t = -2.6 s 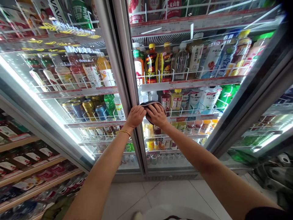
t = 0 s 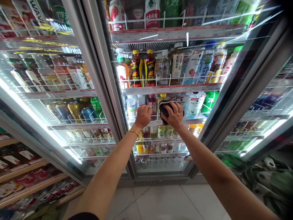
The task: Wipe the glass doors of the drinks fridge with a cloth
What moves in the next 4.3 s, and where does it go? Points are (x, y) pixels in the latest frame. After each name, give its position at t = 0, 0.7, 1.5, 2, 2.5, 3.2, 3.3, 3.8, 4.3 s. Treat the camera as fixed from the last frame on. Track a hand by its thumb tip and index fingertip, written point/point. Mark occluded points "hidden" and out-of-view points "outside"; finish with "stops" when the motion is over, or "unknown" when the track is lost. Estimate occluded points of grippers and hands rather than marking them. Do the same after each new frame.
dark cleaning cloth with light trim: (170, 111) (179, 112) (181, 110) (170, 117) (182, 108) (186, 106) (182, 111) (198, 106) (206, 111)
left hand: (149, 111)/(151, 112) (150, 110)/(151, 111) (150, 110)/(151, 111) (151, 110)/(153, 110) (169, 109)/(166, 108) (169, 110)/(167, 109) (169, 110)/(167, 109) (174, 110)/(172, 109) (178, 111)/(177, 110)
right hand: (162, 113)/(163, 106) (170, 115)/(170, 108) (172, 111)/(175, 104) (166, 124)/(163, 117) (173, 110)/(175, 102) (179, 107)/(182, 101) (174, 113)/(174, 107) (189, 107)/(193, 101) (197, 111)/(201, 105)

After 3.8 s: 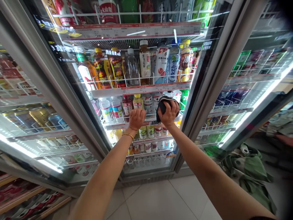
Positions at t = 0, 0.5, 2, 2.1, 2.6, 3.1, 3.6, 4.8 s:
dark cleaning cloth with light trim: (167, 108) (175, 113) hidden hidden (151, 125) (149, 133) (138, 135) (144, 130)
right hand: (160, 109)/(163, 103) (168, 112)/(172, 107) unknown

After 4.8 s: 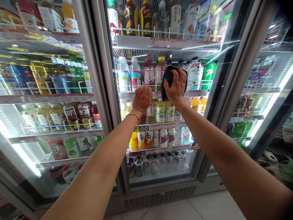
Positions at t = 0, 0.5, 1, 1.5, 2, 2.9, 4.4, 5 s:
dark cleaning cloth with light trim: (173, 82) (170, 108) (151, 105) (161, 90) (159, 110) (152, 95) (141, 95) (153, 114)
left hand: (151, 93)/(152, 91) (142, 102)/(142, 101) (138, 104)/(138, 101) (138, 104)/(138, 102) (136, 104)/(137, 101) (126, 109)/(127, 109) (127, 112)/(127, 112) (130, 115)/(130, 116)
right hand: (167, 82)/(171, 72) (165, 114)/(160, 107) (143, 108)/(143, 99) (153, 93)/(156, 83) (153, 116)/(149, 109) (145, 98)/(146, 88) (134, 98)/(136, 88) (147, 120)/(143, 112)

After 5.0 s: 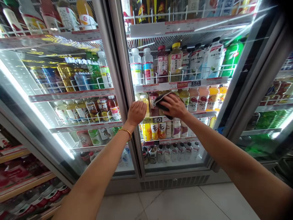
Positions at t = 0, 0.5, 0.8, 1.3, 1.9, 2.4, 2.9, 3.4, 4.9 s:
dark cleaning cloth with light trim: (167, 104) (156, 113) (163, 104) (153, 109) (152, 118) (164, 120) (158, 134) (154, 127) (154, 133)
left hand: (145, 106)/(145, 107) (145, 107)/(144, 108) (145, 108)/(143, 110) (145, 117)/(142, 119) (145, 123)/(142, 124) (146, 129)/(143, 131) (145, 130)/(142, 133) (146, 130)/(142, 132) (148, 139)/(145, 141)
right hand: (161, 110)/(157, 103) (152, 118)/(149, 110) (158, 113)/(153, 106) (149, 116)/(144, 109) (146, 121)/(144, 114) (157, 124)/(155, 117) (155, 137)/(151, 132) (149, 130)/(148, 124) (148, 135)/(148, 129)

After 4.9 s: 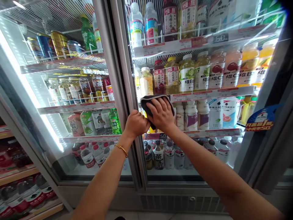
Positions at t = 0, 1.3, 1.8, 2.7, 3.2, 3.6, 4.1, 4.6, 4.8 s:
dark cleaning cloth with light trim: (157, 110) (168, 108) (181, 117) (171, 115) (173, 112) (193, 116) (189, 100) (182, 112) (186, 98)
left hand: (148, 120)/(144, 124) (148, 119)/(145, 124) (148, 119)/(145, 124) (180, 132)/(173, 110) (180, 113)/(174, 102) (198, 120)/(203, 111) (196, 101)/(194, 91) (186, 114)/(187, 105) (195, 101)/(193, 91)
right hand: (148, 113)/(147, 103) (159, 110)/(162, 99) (172, 121)/(171, 112) (168, 122)/(167, 107) (200, 109)/(203, 110) (207, 106)/(207, 107) (209, 108)/(209, 108) (206, 107)/(208, 110) (207, 107)/(207, 109)

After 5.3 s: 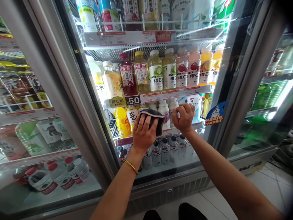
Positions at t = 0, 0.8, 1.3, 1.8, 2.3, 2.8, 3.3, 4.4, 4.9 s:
dark cleaning cloth with light trim: (151, 122) (155, 117) (181, 121) (180, 102) (170, 120) (186, 115) (179, 100) (184, 120) (194, 95)
left hand: (156, 126)/(160, 116) (162, 120)/(160, 109) (185, 124)/(188, 115) (187, 104)/(185, 94) (175, 122)/(175, 112) (190, 118)/(195, 108) (184, 103)/(183, 92) (185, 123)/(191, 114) (200, 97)/(198, 86)
right hand: (174, 110)/(175, 114) (189, 112)/(190, 112) (192, 109)/(192, 110) (193, 108)/(193, 111) (193, 109)/(193, 111) (195, 108)/(195, 110) (194, 108)/(194, 110) (196, 109)/(196, 110) (208, 103)/(207, 105)

